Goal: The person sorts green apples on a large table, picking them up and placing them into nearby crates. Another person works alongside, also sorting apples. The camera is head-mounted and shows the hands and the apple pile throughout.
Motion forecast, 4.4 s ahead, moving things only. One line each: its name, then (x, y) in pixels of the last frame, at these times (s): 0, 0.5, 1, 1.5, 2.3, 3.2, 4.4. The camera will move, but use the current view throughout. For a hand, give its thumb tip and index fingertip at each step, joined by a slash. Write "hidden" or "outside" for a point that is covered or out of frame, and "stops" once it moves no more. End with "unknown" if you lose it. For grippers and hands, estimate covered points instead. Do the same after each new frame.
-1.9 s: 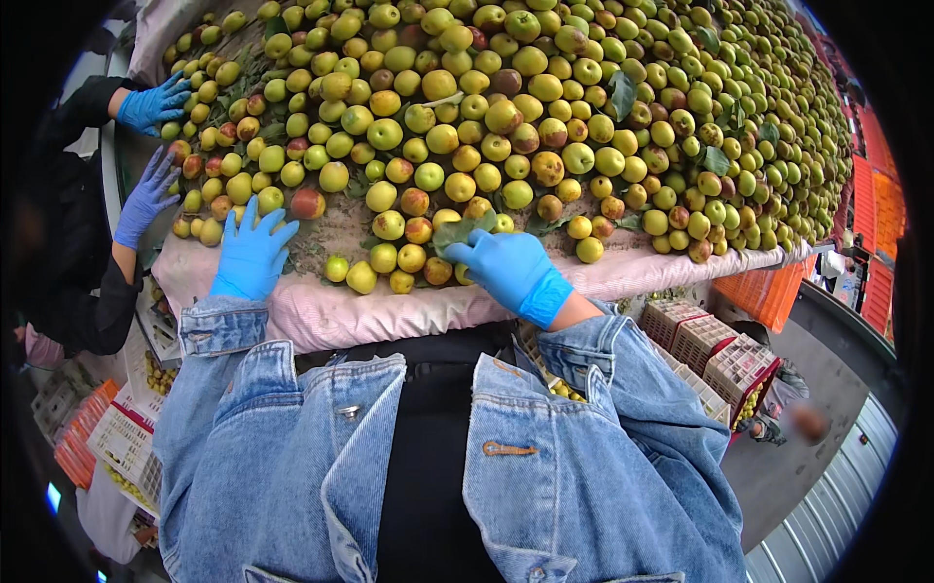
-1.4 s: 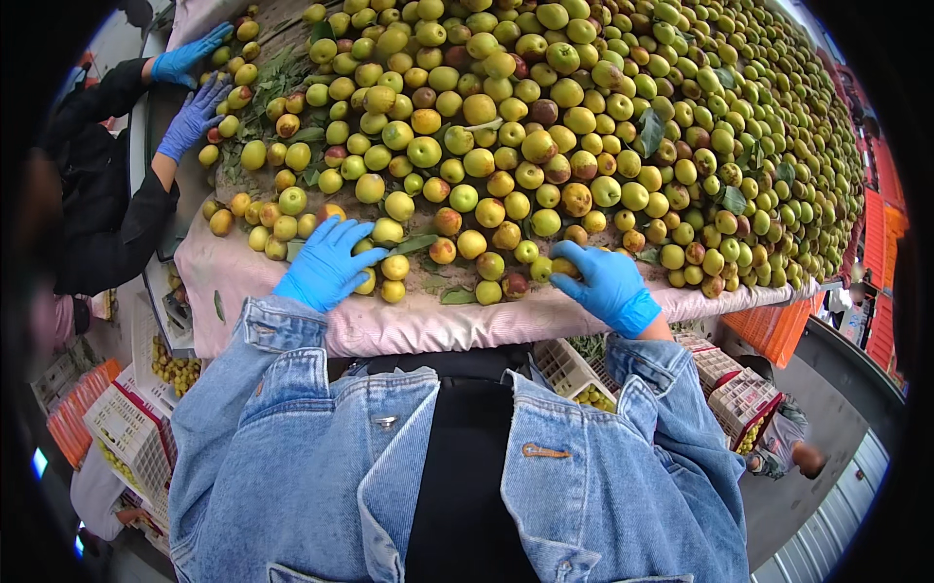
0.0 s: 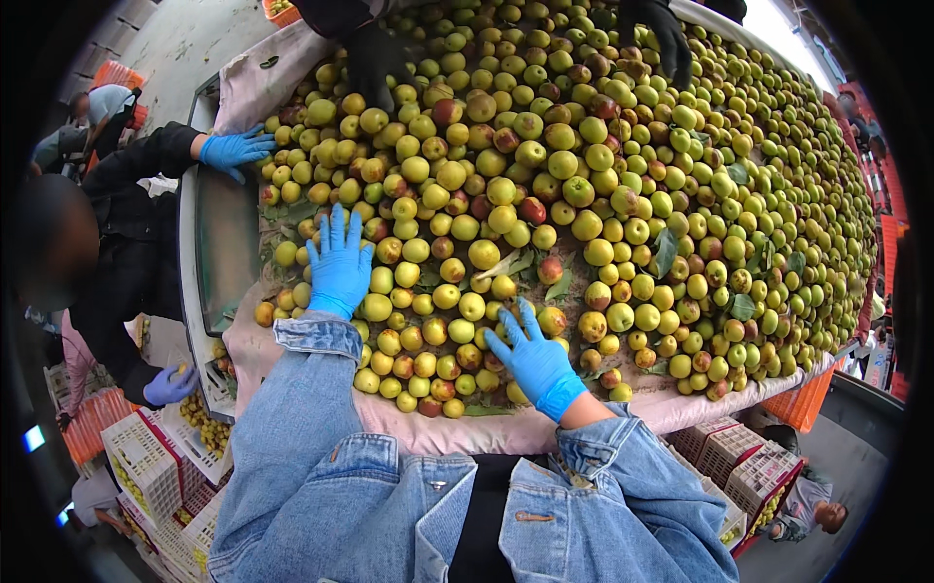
dark red apple: (533, 211) (533, 211) (561, 274) (593, 360) hidden (612, 366) (636, 363)
left hand: (368, 247)/(357, 210) (377, 221)/(377, 194) (473, 251)/(485, 233) (480, 190)/(480, 152) (417, 287)/(422, 237) (379, 355)/(389, 352) (542, 191)/(556, 150)
right hand: (519, 355)/(487, 331) (600, 366)/(583, 334) (527, 217)/(525, 205) (598, 378)/(573, 360) (604, 357)/(597, 352) (607, 353)/(594, 344) (624, 349)/(615, 343)

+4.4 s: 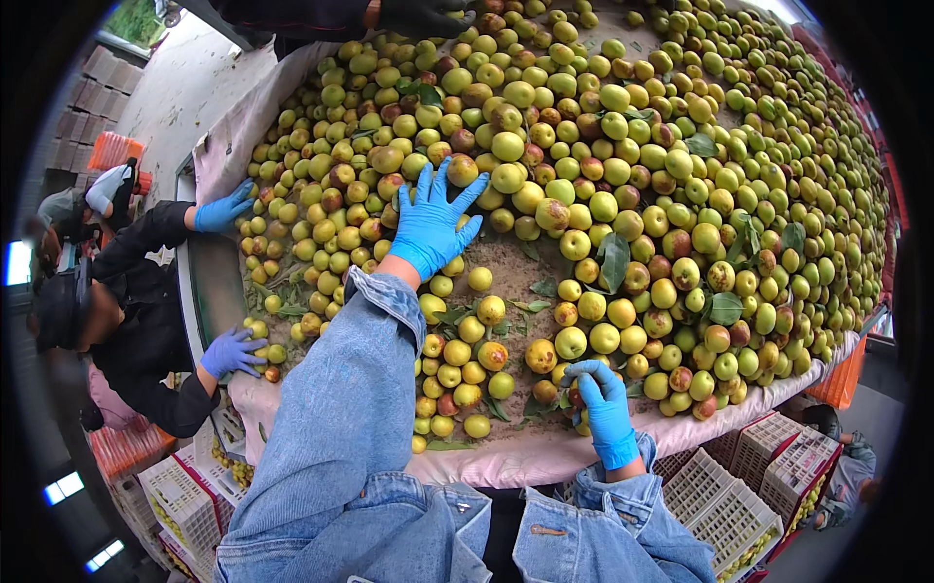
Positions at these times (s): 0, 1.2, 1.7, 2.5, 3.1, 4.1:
left hand: (474, 220)/(479, 174) (473, 240)/(486, 199) (496, 221)/(509, 178) (558, 273)/(571, 248) (469, 320)/(488, 288) (410, 440)/(411, 423)
right hand: (578, 375)/(567, 370) (589, 362)/(578, 361) (580, 361)/(569, 358) (650, 282)/(642, 279) (594, 161)/(591, 158) (562, 386)/(558, 348)

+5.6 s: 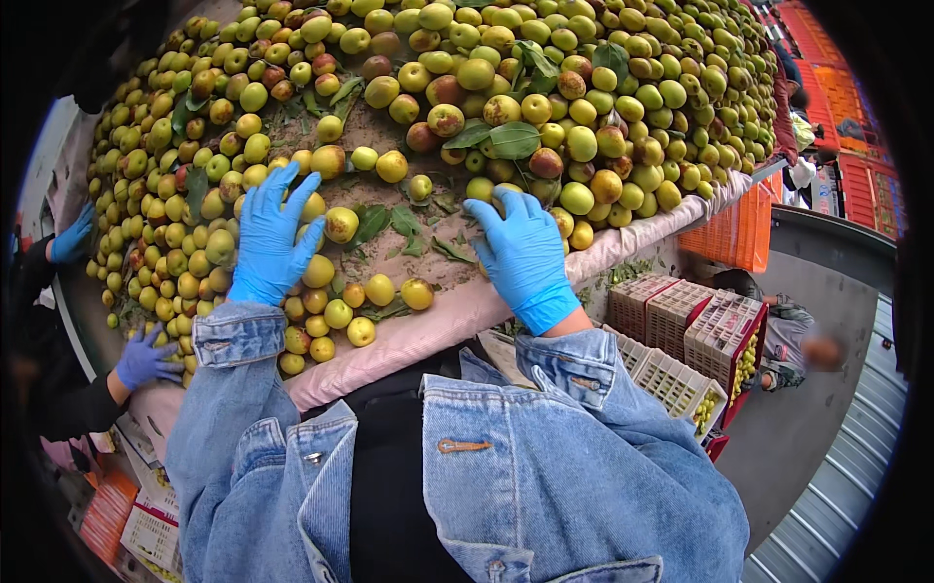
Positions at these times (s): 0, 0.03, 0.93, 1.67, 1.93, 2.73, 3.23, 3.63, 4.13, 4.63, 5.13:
left hand: (319, 226)/(317, 185) (344, 230)/(346, 184) (358, 272)/(366, 242) (380, 295)/(397, 246) (313, 280)/(323, 256) (297, 336)/(318, 315) (256, 358)/(236, 300) (168, 339)/(154, 316) (199, 333)/(195, 315) (251, 371)/(242, 330) (172, 341)/(176, 322)
right hand: (466, 253)/(448, 224) (491, 238)/(476, 206) (466, 147)/(449, 131) (621, 346)/(611, 336) (518, 259)/(521, 235) (375, 330)/(352, 288) (371, 320)/(328, 259) (249, 306)/(210, 259) (289, 278)/(243, 239) (336, 344)/(319, 295) (256, 364)/(230, 324)

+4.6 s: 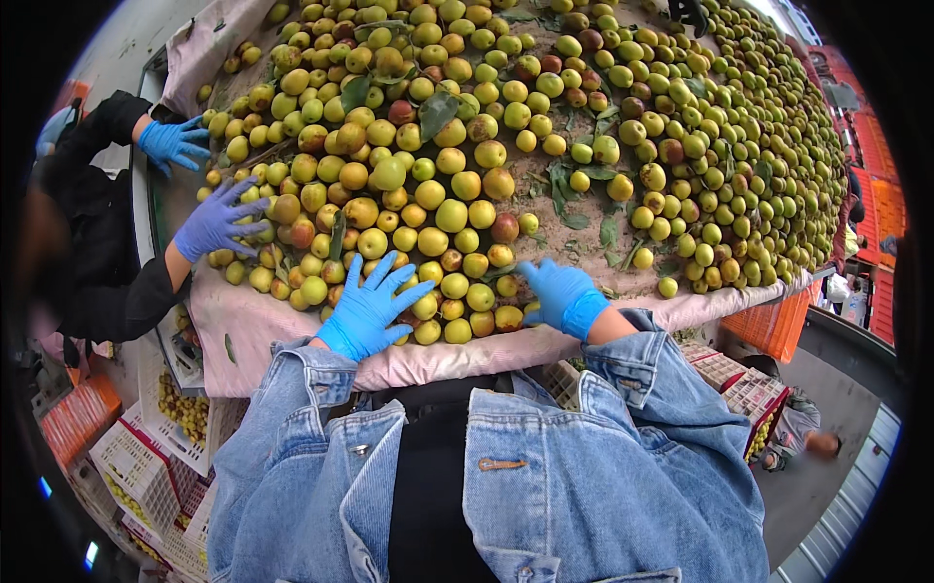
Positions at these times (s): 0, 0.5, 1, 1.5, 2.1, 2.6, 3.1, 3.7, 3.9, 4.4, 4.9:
left hand: (403, 324)/(417, 277) (300, 262)/(320, 242) (434, 264)/(453, 233) (352, 193)/(368, 178) (365, 175)/(381, 159) (547, 111)/(576, 86) (412, 97)/(425, 71) (639, 182)/(660, 153) (672, 188)/(681, 163) (580, 199)/(585, 171) (503, 300)/(532, 260)
right hand: (517, 319)/(513, 269) (416, 317)/(405, 266) (486, 243)/(483, 223) (455, 168)/(465, 118) (587, 164)/(598, 138) (585, 131)/(581, 102) (608, 196)/(591, 164) (771, 252)/(778, 228) (766, 269)/(772, 245) (680, 212)/(681, 176) (677, 280)/(684, 241)

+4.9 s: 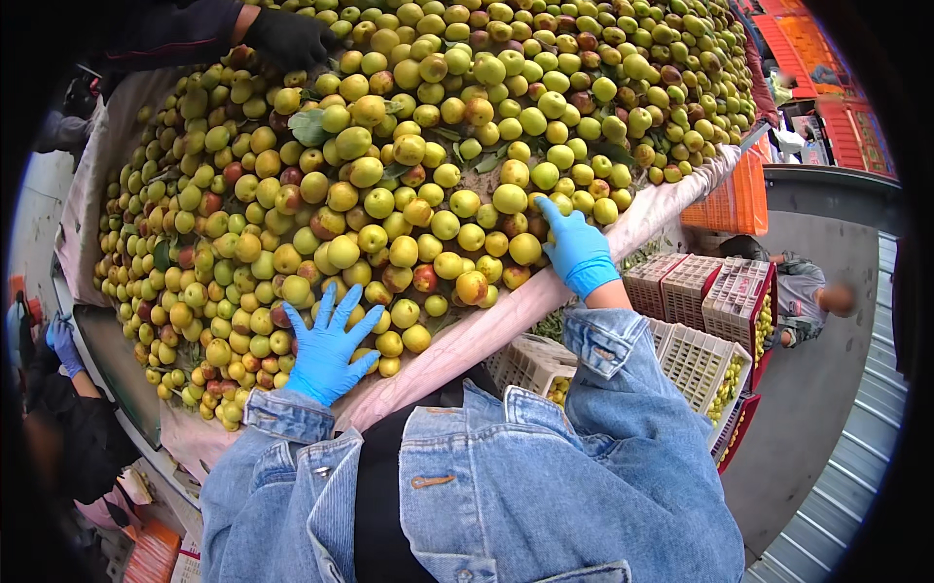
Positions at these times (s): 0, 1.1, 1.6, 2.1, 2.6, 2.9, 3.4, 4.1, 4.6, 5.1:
handful of yellow-green apples: hidden hidden hidden hidden (364, 359) (430, 304) (493, 277) (525, 259) (552, 243) (547, 289)
left hand: (367, 353)/(375, 306) (289, 339)/(288, 322) (287, 285)/(284, 263) (298, 309)/(299, 290) (246, 272)/(245, 251) (346, 220)/(338, 182) (351, 183)/(358, 148) (333, 343)/(330, 325) (355, 205)/(355, 184) (289, 251)/(294, 241)
right hand: (557, 241)/(545, 196) (443, 324)/(437, 303) (404, 326)/(400, 307) (348, 340)/(316, 300) (358, 372)/(355, 350) (405, 320)/(413, 303) (479, 281)/(472, 272) (389, 194)/(391, 188) (569, 217)/(524, 200) (561, 265)/(532, 240)

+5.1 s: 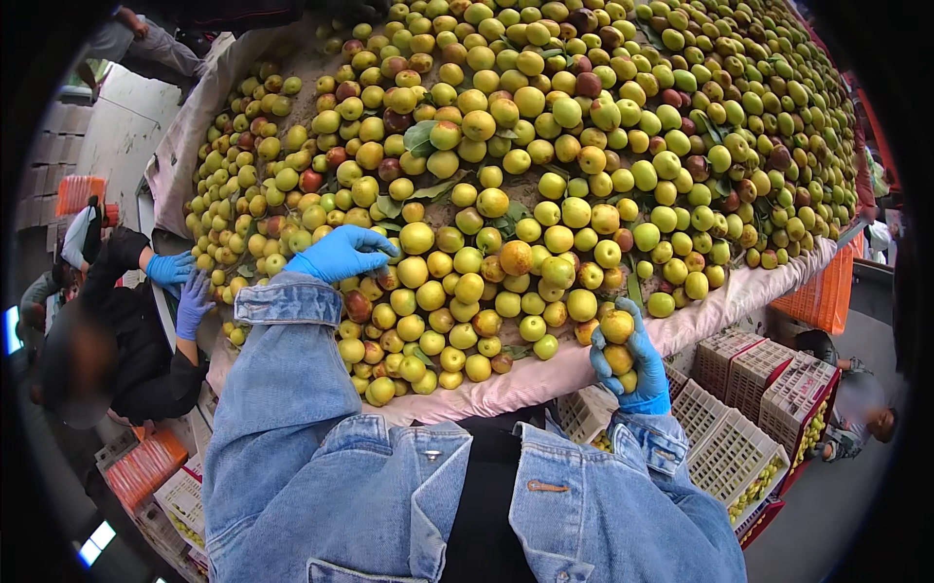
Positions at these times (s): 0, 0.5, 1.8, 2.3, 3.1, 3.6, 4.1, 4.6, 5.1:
handful of yellow-green apples: (619, 351) (602, 347) (579, 323) (577, 336) (595, 333) (600, 331) (609, 330) (606, 332) (717, 318)
left hand: (380, 246)/(388, 237) (400, 179)/(398, 155) (381, 239)/(398, 216) (366, 337)/(382, 326) (453, 141)/(452, 134) (489, 171)/(485, 153) (357, 154)/(371, 128) (418, 114)/(420, 110) (567, 180)/(603, 152)
right hand: (638, 332)/(618, 298) (619, 326)/(598, 294) (599, 289)/(569, 267) (592, 294)/(559, 284) (609, 300)/(578, 290) (611, 302)/(585, 289) (621, 305)/(595, 289) (618, 309)/(591, 290) (740, 302)/(721, 273)

